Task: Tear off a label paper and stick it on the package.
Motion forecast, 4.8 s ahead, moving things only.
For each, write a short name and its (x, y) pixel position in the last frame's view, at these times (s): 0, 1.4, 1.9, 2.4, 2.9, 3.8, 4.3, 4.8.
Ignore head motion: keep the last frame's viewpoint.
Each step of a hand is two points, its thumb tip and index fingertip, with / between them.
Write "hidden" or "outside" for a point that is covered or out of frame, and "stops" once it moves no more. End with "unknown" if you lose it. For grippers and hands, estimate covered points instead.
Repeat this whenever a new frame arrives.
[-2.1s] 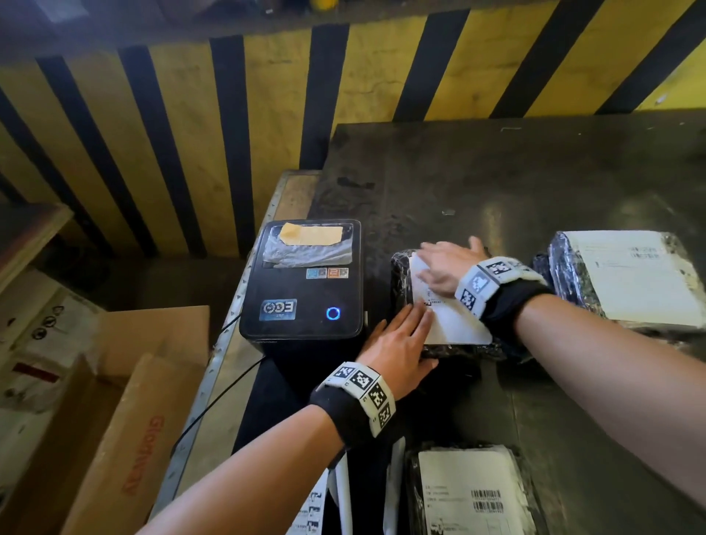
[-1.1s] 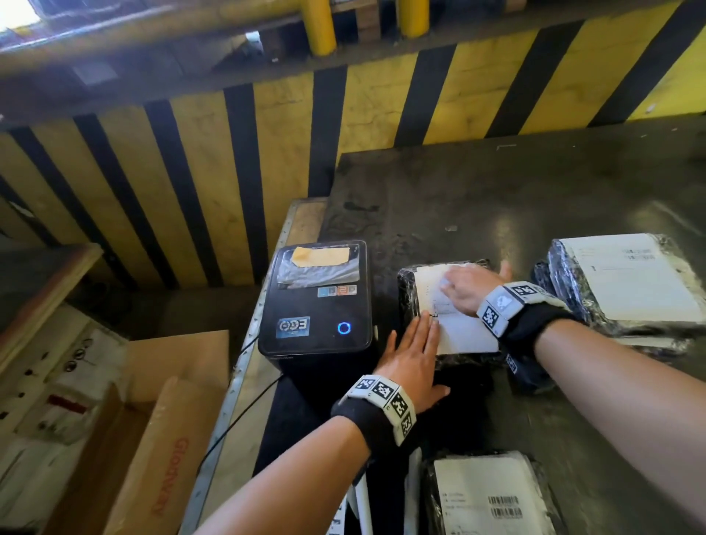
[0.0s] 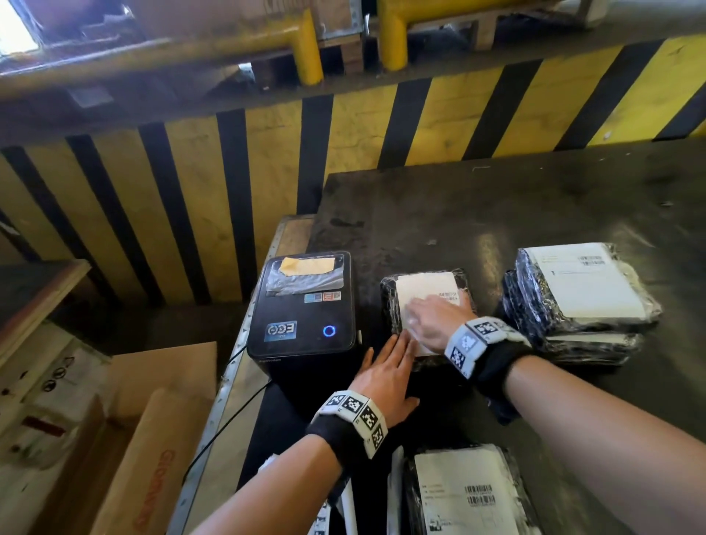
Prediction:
left hand: (416, 395)/(412, 334) (416, 392)/(410, 332) (415, 391)/(409, 333) (408, 382)/(407, 326) (408, 382)/(406, 326) (395, 425)/(380, 375) (395, 443)/(381, 393) (396, 443)/(382, 393)
right hand: (413, 318)/(412, 318) (441, 330)/(446, 307) (448, 338)/(446, 314) (443, 380)/(432, 337) (450, 398)/(441, 345) (442, 338)/(479, 306) (431, 334)/(487, 316) (433, 319)/(478, 295)

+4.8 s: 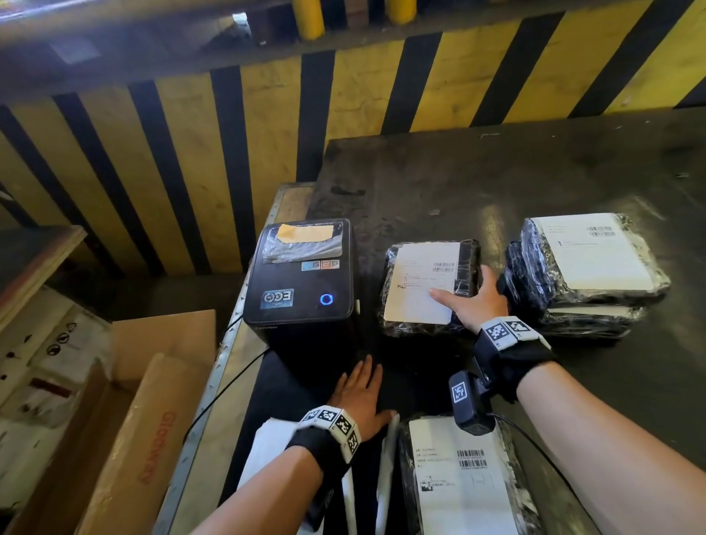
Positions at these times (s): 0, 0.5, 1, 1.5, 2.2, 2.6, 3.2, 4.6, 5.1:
large black-wrapped package with white label: (428, 287) (431, 285) (473, 388) outside outside stops
white barcode shipping label: (270, 452) (270, 452) (270, 452) (270, 452) (270, 452) (275, 515) (274, 504) (219, 471) (216, 473)
left hand: (392, 410)/(378, 362) (395, 410)/(379, 362) (389, 410)/(379, 361) (384, 425)/(379, 385) (305, 445)/(307, 402) (262, 500)/(262, 450) (252, 466)/(245, 403) (222, 390)/(217, 387) (223, 385)/(224, 379)
right hand: (433, 290)/(480, 266) (443, 281)/(475, 261) (511, 355)/(540, 325) (497, 492)/(520, 444) (315, 455)/(332, 421) (305, 503)/(333, 504) (305, 470)/(297, 469) (315, 460)/(311, 466) (307, 459)/(296, 475)

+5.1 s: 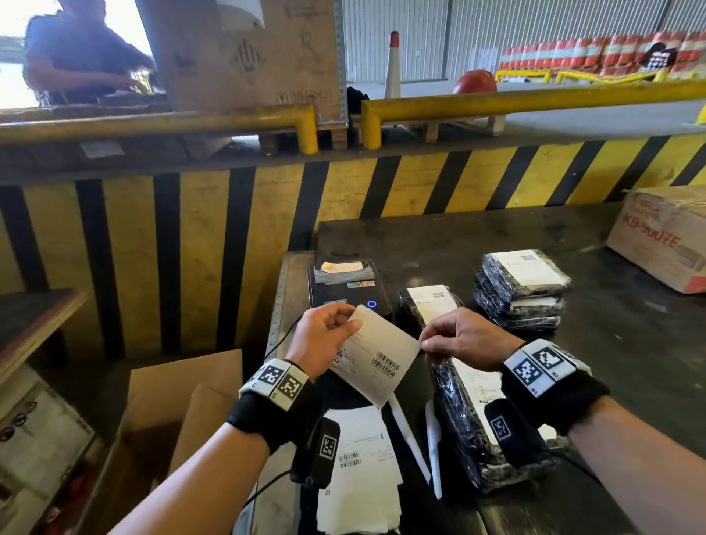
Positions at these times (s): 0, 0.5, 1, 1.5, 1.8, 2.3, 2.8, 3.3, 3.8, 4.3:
white barcode shipping label: (373, 355) (378, 360) (430, 363) (408, 348) (382, 321) (395, 336) (325, 340) (270, 389) (318, 383) (395, 347)
white label backing paper: hidden hidden hidden hidden hidden (421, 350) (416, 333) (434, 321) (420, 374) (406, 425)
left hand: (357, 318)/(361, 311) (357, 321)/(355, 301) (393, 302)/(400, 308) (387, 303)/(395, 304) (388, 306)/(395, 304) (349, 320)/(355, 310) (272, 339)/(276, 333) (255, 343)/(258, 340) (296, 332)/(303, 329) (371, 289)/(375, 292)
right hand: (422, 344)/(419, 352) (407, 326)/(405, 334) (398, 313)/(393, 319) (407, 308)/(407, 311) (392, 314)/(393, 307) (422, 323)/(424, 314) (461, 318)/(464, 308) (431, 318)/(431, 309) (398, 386)/(398, 381) (393, 330)/(393, 325)

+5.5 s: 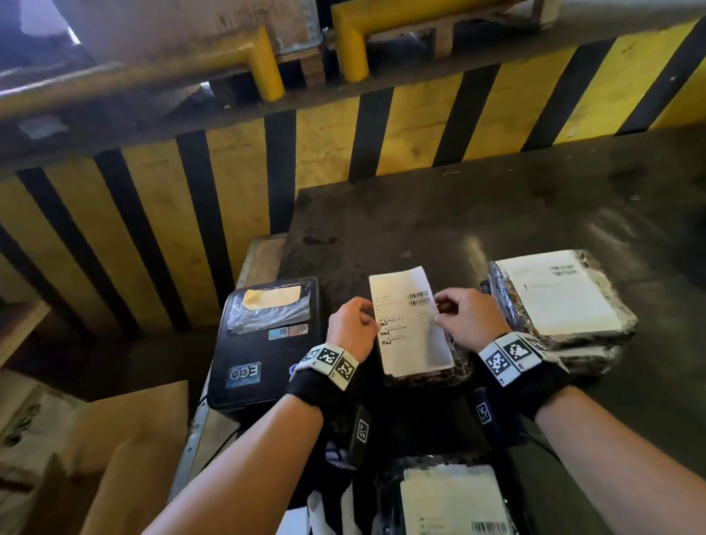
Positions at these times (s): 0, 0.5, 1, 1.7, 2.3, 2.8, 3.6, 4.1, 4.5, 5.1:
left hand: (374, 323)/(373, 310) (379, 322)/(384, 316) (381, 325)/(385, 321) (382, 336)/(380, 316) (401, 379)/(400, 346) (411, 393)/(401, 345) (412, 398)/(401, 347) (411, 402)/(402, 349) (405, 408)/(396, 355) (404, 411)/(396, 355)
right hand: (433, 313)/(426, 303) (445, 318)/(431, 314) (444, 322)/(431, 316) (440, 328)/(441, 308) (410, 318)/(415, 301) (385, 319)/(387, 309) (389, 322)/(392, 324) (393, 336)/(397, 333) (413, 333)/(420, 331) (412, 341)/(418, 335)

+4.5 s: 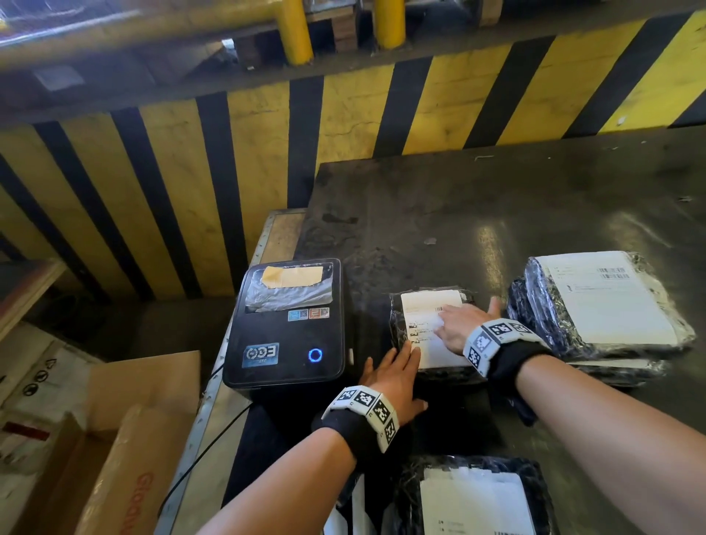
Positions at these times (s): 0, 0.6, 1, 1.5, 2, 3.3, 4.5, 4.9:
left hand: (424, 403)/(417, 346) (423, 405)/(418, 346) (420, 405)/(417, 346) (417, 405)/(415, 346) (419, 405)/(416, 346) (397, 390)/(412, 342) (405, 429)/(389, 378) (410, 437)/(390, 384)
right hand: (437, 326)/(444, 324) (436, 333)/(441, 328) (454, 336)/(453, 315) (445, 356)/(443, 323) (454, 371)/(451, 337) (441, 404)/(417, 354) (444, 352)/(470, 320) (438, 348)/(490, 312)

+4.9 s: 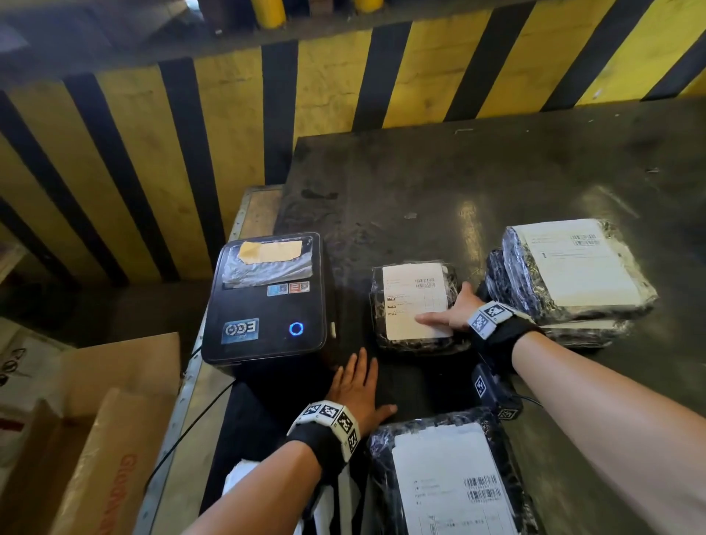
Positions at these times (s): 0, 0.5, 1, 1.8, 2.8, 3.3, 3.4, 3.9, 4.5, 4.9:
small black-wrapped package: (416, 306) (420, 301) (444, 312) (458, 533) outside stops
white barcode shipping label: (416, 301) (419, 300) (447, 338) outside hidden hidden hidden hidden hidden hidden
white barcode shipping label: (240, 475) (240, 475) (240, 475) (240, 475) outside outside outside (223, 522) (166, 503) (164, 504)
left hand: (392, 405)/(372, 356) (391, 407)/(373, 357) (361, 428)/(349, 381) (348, 468)/(339, 416) outside/(226, 510) outside/(208, 461) (206, 534)/(217, 467) (170, 494)/(173, 467) (100, 457)/(89, 443) (105, 440)/(103, 416)
right hand: (418, 319)/(469, 283) (425, 303)/(457, 260) (462, 299)/(494, 250) outside/(530, 463) outside/(320, 491) outside/(249, 523) outside/(224, 520) (229, 533)/(228, 504) (236, 514)/(231, 534) (228, 526)/outside

